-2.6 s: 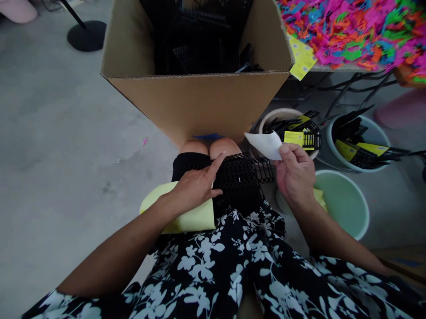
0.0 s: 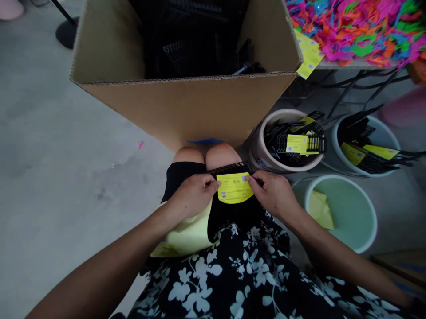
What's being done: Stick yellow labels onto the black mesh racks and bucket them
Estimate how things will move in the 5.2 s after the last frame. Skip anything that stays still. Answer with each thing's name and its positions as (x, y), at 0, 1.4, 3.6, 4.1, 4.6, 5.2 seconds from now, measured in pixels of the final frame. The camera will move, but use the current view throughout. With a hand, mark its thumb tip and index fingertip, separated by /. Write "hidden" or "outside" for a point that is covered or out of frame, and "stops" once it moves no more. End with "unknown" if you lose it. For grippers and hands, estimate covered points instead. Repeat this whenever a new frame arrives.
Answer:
pale yellow backing sheet: (186, 230) (180, 244) (126, 253) (207, 205) (191, 201) (195, 203)
yellow label: hidden hidden hidden (243, 218) (208, 155) (227, 192)
left hand: (219, 183)/(215, 194) (230, 203)/(225, 181) (108, 125)/(134, 140) (90, 134)/(127, 135) (176, 187)/(191, 172) (189, 193)/(201, 176)
right hand: (249, 178)/(252, 185) (236, 192)/(239, 170) (307, 191)/(286, 155) (218, 205)/(213, 203) (211, 185)/(219, 171) (216, 190)/(213, 184)

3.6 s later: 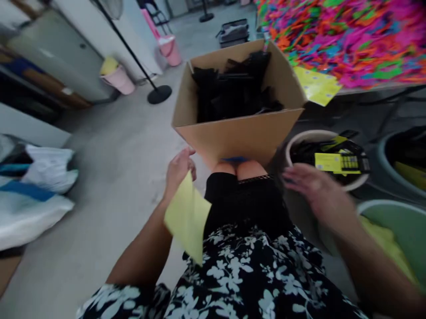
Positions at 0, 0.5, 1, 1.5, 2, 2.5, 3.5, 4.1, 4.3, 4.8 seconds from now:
pale yellow backing sheet: (188, 217) (237, 193) (227, 190) (228, 193) (224, 197) (212, 191) (195, 183) (197, 184) stops
black mesh rack: (250, 184) (250, 184) (250, 184) (250, 184) (250, 184) (250, 184) (237, 185) (240, 187) (242, 187) (246, 187)
yellow label: hidden (262, 204) (238, 161) (251, 187) (249, 170) (270, 183) (241, 190) (243, 190) stops
left hand: (190, 144)/(196, 153) (185, 148)/(194, 150) (219, 178)/(227, 173) (225, 185)/(233, 177) (210, 190)/(205, 187) unknown
right hand: (311, 186)/(297, 163) (244, 192)/(241, 193) (240, 179)/(245, 171) (243, 185)/(241, 182) (262, 170)/(260, 174) (297, 183)/(291, 180) (256, 182)/(249, 181) (256, 183)/(250, 182) (254, 186)/(252, 185) (256, 181)/(260, 173)

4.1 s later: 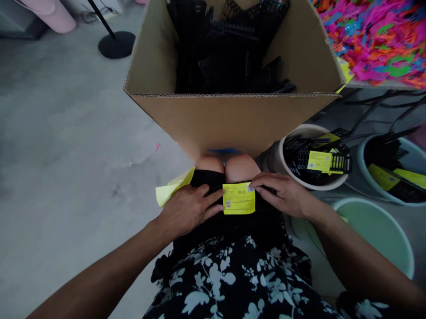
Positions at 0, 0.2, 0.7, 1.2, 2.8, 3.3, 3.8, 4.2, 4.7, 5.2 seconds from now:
pale yellow backing sheet: (174, 188) (175, 190) (176, 191) (174, 193) (179, 190) (172, 190) (160, 189) (201, 260) (238, 230) outside
black mesh rack: (236, 195) (239, 194) (243, 193) (248, 194) (244, 192) (359, 169) outside hidden hidden hidden
yellow label: (239, 198) (241, 198) (241, 198) (248, 194) (240, 194) (352, 165) outside hidden hidden hidden
left hand: (221, 208)/(223, 192) (226, 213)/(222, 192) (225, 211)/(224, 186) (226, 218)/(217, 180) (226, 208)/(222, 181) unknown
right hand: (257, 191)/(250, 189) (255, 196)/(252, 193) (256, 188)/(261, 176) (258, 191)/(262, 199) (256, 199)/(265, 174) (414, 167)/(398, 164) outside/(396, 158) (238, 230)/(243, 179) (242, 191)/(246, 177) (422, 251)/(385, 227)

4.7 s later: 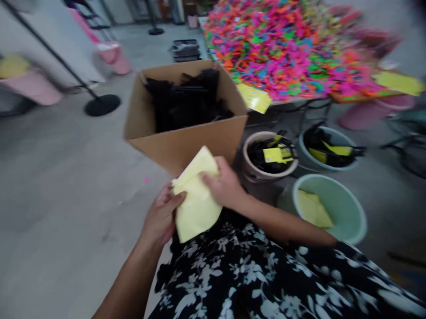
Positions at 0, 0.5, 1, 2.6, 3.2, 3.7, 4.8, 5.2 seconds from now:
pale yellow backing sheet: (198, 195) (336, 189) (313, 207) stops
black mesh rack: hidden hidden hidden (169, 75) (159, 70) (149, 65) (220, 209) (217, 212)
left hand: (190, 195)/(182, 180) (217, 226)/(215, 194) (212, 214)/(215, 198) (190, 202)/(195, 191) (189, 201)/(194, 191) (180, 197)/(183, 189) (191, 234)/(199, 217) (203, 239)/(202, 208)
right hand: (199, 177)/(204, 171) (325, 191)/(311, 185) (246, 202)/(244, 187) (175, 69)/(179, 63) unknown

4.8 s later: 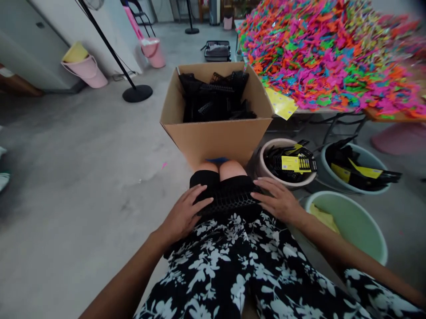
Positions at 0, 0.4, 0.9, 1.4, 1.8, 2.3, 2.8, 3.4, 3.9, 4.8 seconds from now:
black mesh rack: (232, 199) (229, 201) hidden hidden hidden hidden (221, 205) stops
sheet of yellow labels: (281, 103) (281, 103) (270, 101) (269, 74) (212, 166) (216, 173) (219, 180) (217, 203) (210, 185) (217, 192)
left hand: (203, 215)/(213, 202) (210, 224)/(215, 196) unknown
right hand: (260, 204)/(250, 197) (251, 218)/(245, 190) (281, 103)/(284, 107) (286, 96)/(284, 92) (234, 181)/(236, 154) (232, 176)/(235, 150) (236, 174)/(232, 173) (233, 180)/(223, 168) (218, 173)/(220, 164) (229, 166)/(228, 171)

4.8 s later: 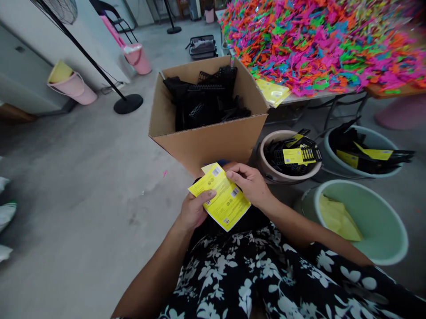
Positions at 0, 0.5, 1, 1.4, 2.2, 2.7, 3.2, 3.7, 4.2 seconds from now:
sheet of yellow labels: (220, 197) (222, 197) (222, 195) (219, 195) (215, 195) (208, 194) (196, 236) (183, 279) (188, 275)
yellow label: hidden hidden hidden hidden (230, 176) (233, 169) (251, 213) (233, 229) (233, 224)
left hand: (216, 191)/(218, 176) (220, 194)/(224, 181) (218, 192)/(220, 178) (215, 187)/(217, 179) (208, 190)/(209, 173) (202, 194)/(199, 183) unknown
right hand: (227, 174)/(228, 178) (228, 174)/(223, 178) (229, 176)/(225, 176) (230, 170)/(229, 182) (233, 171)/(228, 175) (238, 168)/(238, 171) (272, 216)/(264, 212) (251, 233)/(241, 230) (250, 226)/(243, 222)

